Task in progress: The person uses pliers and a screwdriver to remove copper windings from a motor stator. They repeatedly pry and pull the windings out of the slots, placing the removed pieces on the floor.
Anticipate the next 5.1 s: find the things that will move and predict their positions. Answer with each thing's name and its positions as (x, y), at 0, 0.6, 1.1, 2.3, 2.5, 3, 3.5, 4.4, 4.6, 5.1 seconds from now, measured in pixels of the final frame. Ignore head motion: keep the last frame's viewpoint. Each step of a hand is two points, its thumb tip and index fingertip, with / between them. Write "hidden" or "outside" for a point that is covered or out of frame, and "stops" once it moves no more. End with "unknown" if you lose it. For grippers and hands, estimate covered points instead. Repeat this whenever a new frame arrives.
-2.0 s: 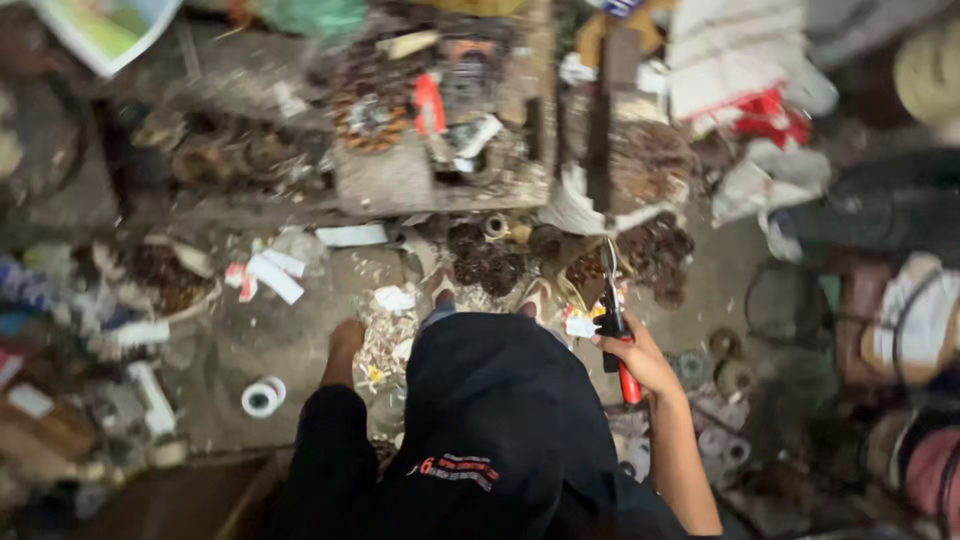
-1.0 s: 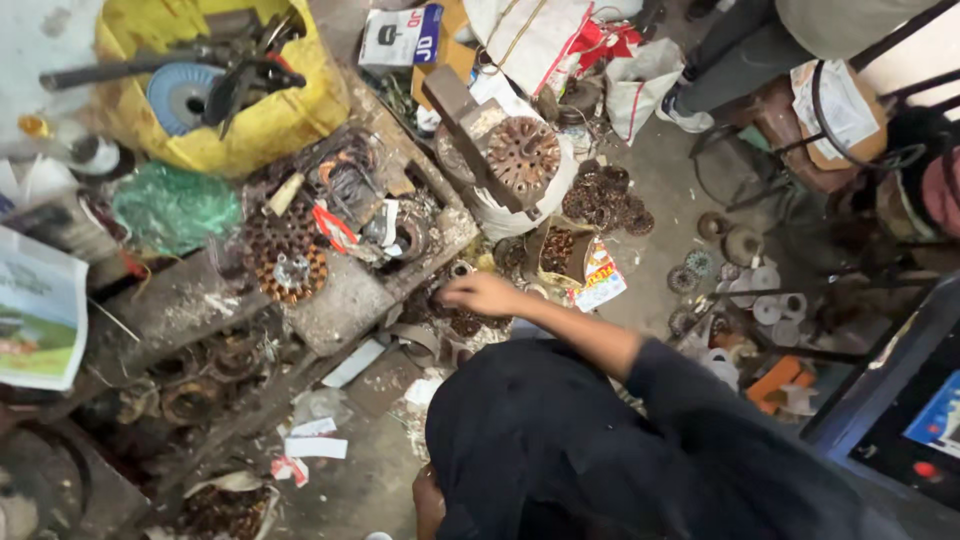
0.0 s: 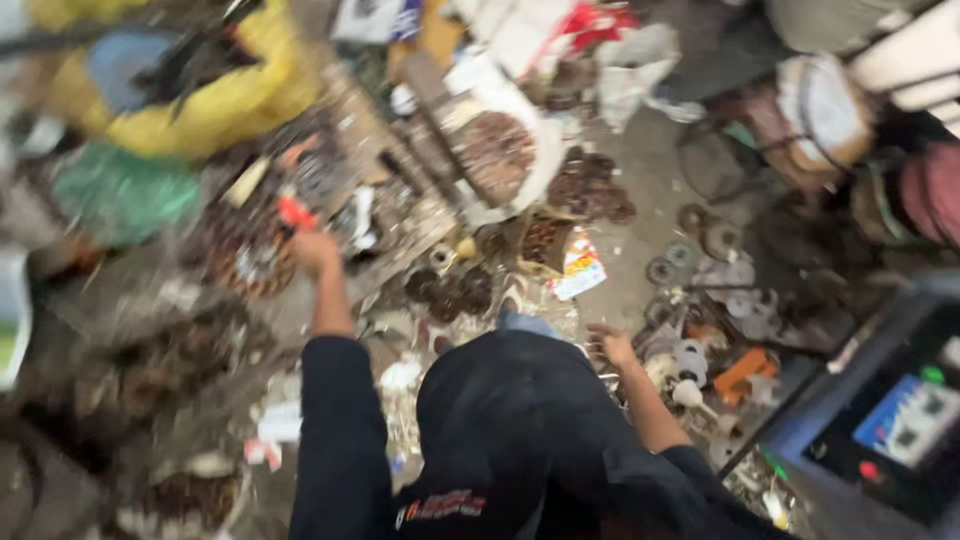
red-handled long-nose pliers: (298, 216) (340, 213) (435, 307) (627, 286) (635, 282) (636, 310) (596, 338) (547, 281) (537, 246) (533, 237)
round slotted motor stator with copper windings: (497, 152) (497, 152) (497, 152) (530, 166) (543, 183) (572, 152) (530, 175) (491, 200) stops
left hand: (319, 210)/(316, 225) (318, 220)/(330, 223) (411, 346)/(419, 359) (460, 179)/(451, 171) (467, 178)/(453, 161) (499, 148)/(509, 126) (492, 170)/(478, 144) (474, 144)/(447, 140) (482, 146)/(471, 139) (483, 145)/(471, 138)
right hand: (591, 328)/(572, 312) (576, 322)/(568, 311) (430, 330)/(445, 260) (624, 283)/(615, 286) (627, 277)/(619, 280) (636, 303)/(629, 302) (600, 324)/(592, 322) (544, 284)/(545, 278) (533, 257)/(542, 250) (545, 251)/(551, 238)

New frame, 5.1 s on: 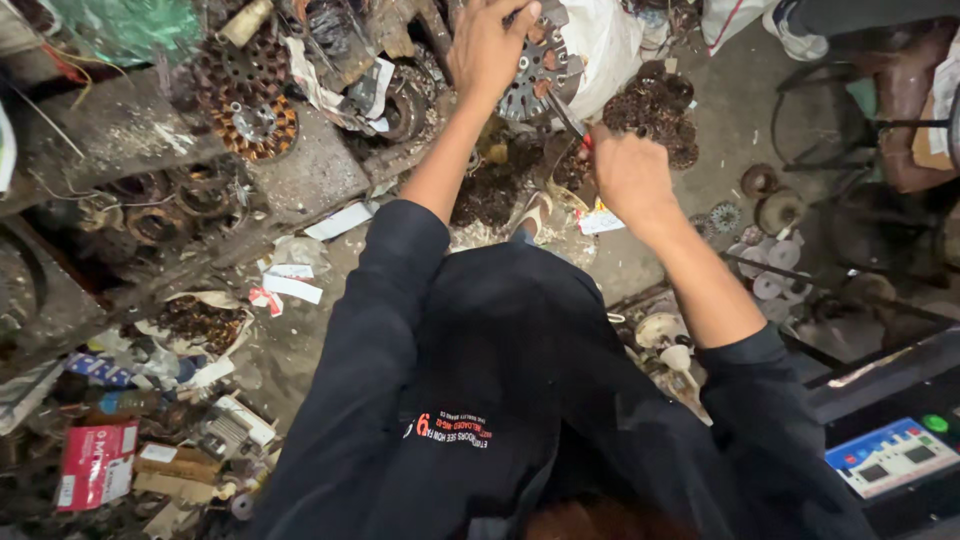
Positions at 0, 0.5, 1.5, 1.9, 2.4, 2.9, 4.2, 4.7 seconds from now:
left hand: (535, 11)/(522, 1) (533, 9)/(525, 5) (529, 18)/(523, 17) stops
right hand: (590, 154)/(599, 140) (588, 150)/(598, 140) (586, 147)/(595, 138) (586, 149)/(595, 142) (572, 161)/(579, 149) (579, 149)/(570, 163) (590, 153)/(592, 155) (582, 154)/(581, 164)

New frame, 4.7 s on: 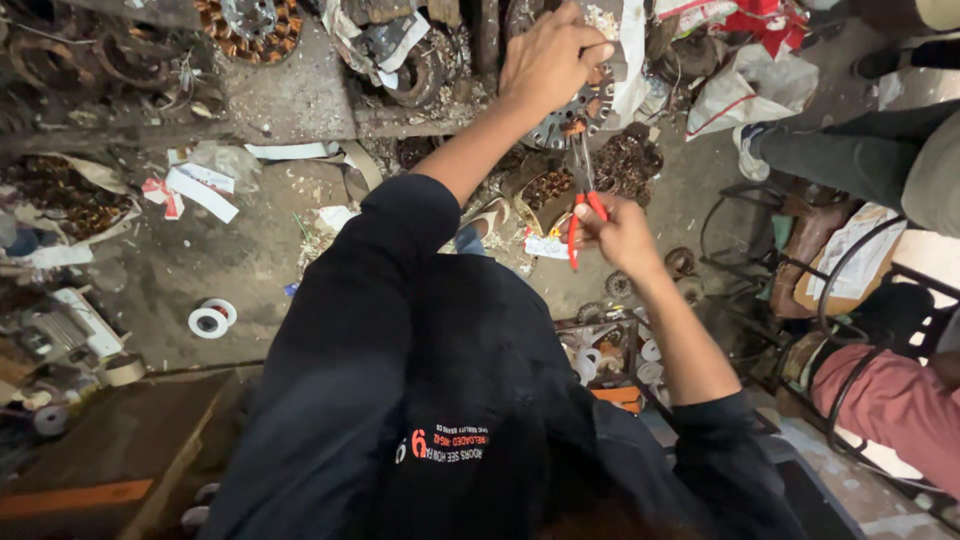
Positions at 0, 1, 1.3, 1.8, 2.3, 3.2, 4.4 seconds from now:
red-handled long-nose pliers: (585, 195) (573, 204) (579, 193) (566, 198) (568, 197) (602, 165) (567, 183)
right hand: (581, 205)/(575, 212) (575, 201)/(562, 213) (573, 207)/(567, 218) (563, 203)/(550, 209) (586, 201)/(572, 211) (614, 192)/(617, 191) (553, 209)/(551, 183)

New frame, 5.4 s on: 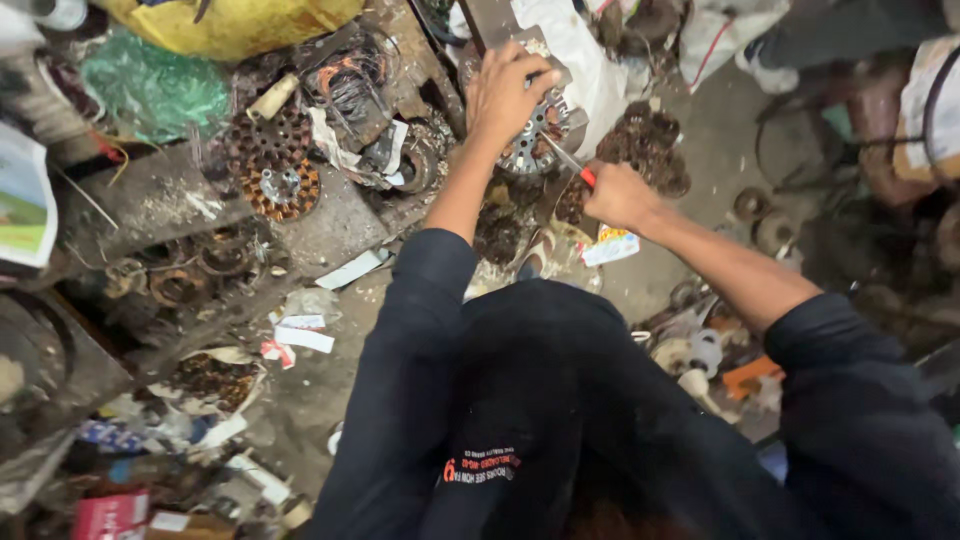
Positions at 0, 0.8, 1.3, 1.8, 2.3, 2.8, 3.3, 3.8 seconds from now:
red-handled long-nose pliers: (581, 171) (585, 159) (589, 166) (585, 186) (594, 170) (599, 178) (633, 159) (621, 147)
round slotted motor stator with copper windings: (533, 132) (533, 126) (545, 118) (547, 113) (545, 124) (554, 120) (563, 122) (562, 111)
left hand: (556, 76)/(545, 72) (562, 57)/(548, 54) (575, 59)/(563, 57) (574, 60)/(560, 60) (574, 71)/(556, 72) (582, 66)/(567, 68) (581, 62)/(570, 63) (570, 44)/(559, 58)
right hand: (586, 194)/(589, 177) (595, 178)/(602, 166) (593, 187)/(598, 169) (594, 195)/(577, 198) (595, 173)/(595, 190) (586, 208)/(603, 203) (631, 178)/(637, 167) (631, 149)/(630, 139)

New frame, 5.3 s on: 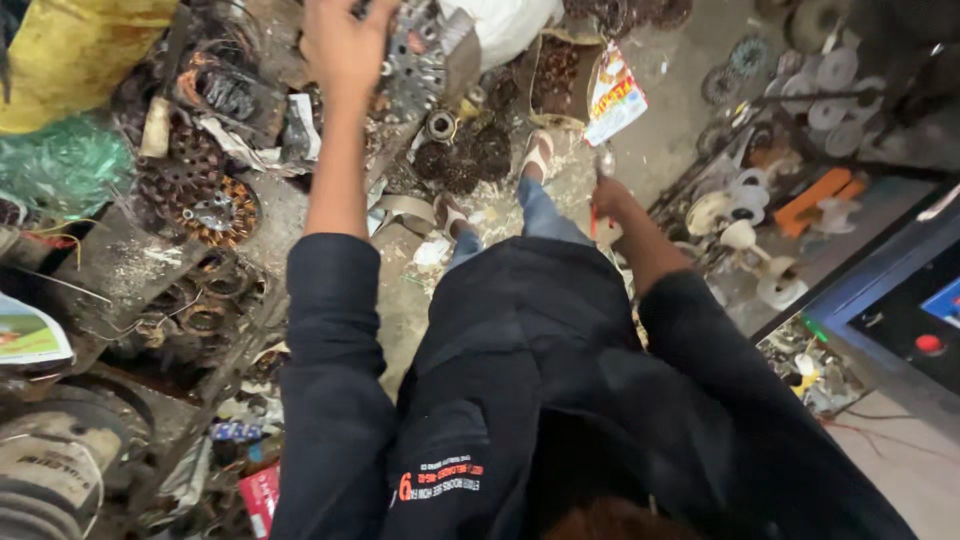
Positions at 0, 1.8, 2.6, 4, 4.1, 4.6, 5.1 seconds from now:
red-handled long-nose pliers: (600, 192) (472, 138) (473, 143) (461, 143) (446, 153) (441, 150) (450, 110)
round slotted motor stator with copper windings: (402, 67) hidden (422, 68) (396, 56) (397, 68) (388, 64) (378, 23)
right hand: (588, 183)/(587, 176) (479, 153)/(488, 146) (468, 167)/(474, 147) (464, 154)/(455, 159) (455, 156)/(446, 162) (433, 160)/(431, 160) (446, 135)/(459, 135)

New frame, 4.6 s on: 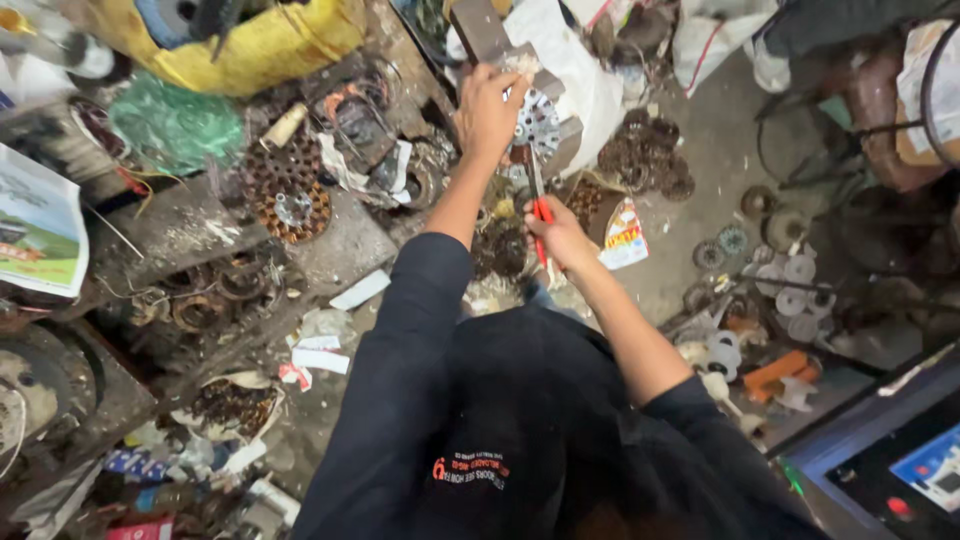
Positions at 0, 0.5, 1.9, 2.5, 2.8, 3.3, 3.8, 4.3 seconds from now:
red-handled long-nose pliers: (538, 204) (547, 181) (570, 181) (574, 175) (574, 185) (569, 174) (585, 194) (565, 196)
round slotted motor stator with copper windings: (523, 127) (527, 99) (528, 139) (529, 132) (526, 148) (541, 138) (540, 136) (537, 128)
left hand: (529, 80)/(519, 79) (525, 66)/(517, 64) (541, 94)/(529, 91) (562, 94)/(539, 85) (569, 119)/(553, 109) (569, 101)/(558, 90) (574, 108)/(553, 99) (577, 105)/(554, 100)
right hand: (530, 210)/(525, 210) (538, 198)/(544, 203) (593, 200)/(592, 182) (594, 195)/(594, 184) (593, 200)/(592, 185) (587, 187)/(595, 184) (583, 194)/(584, 211) (549, 209)/(550, 216)

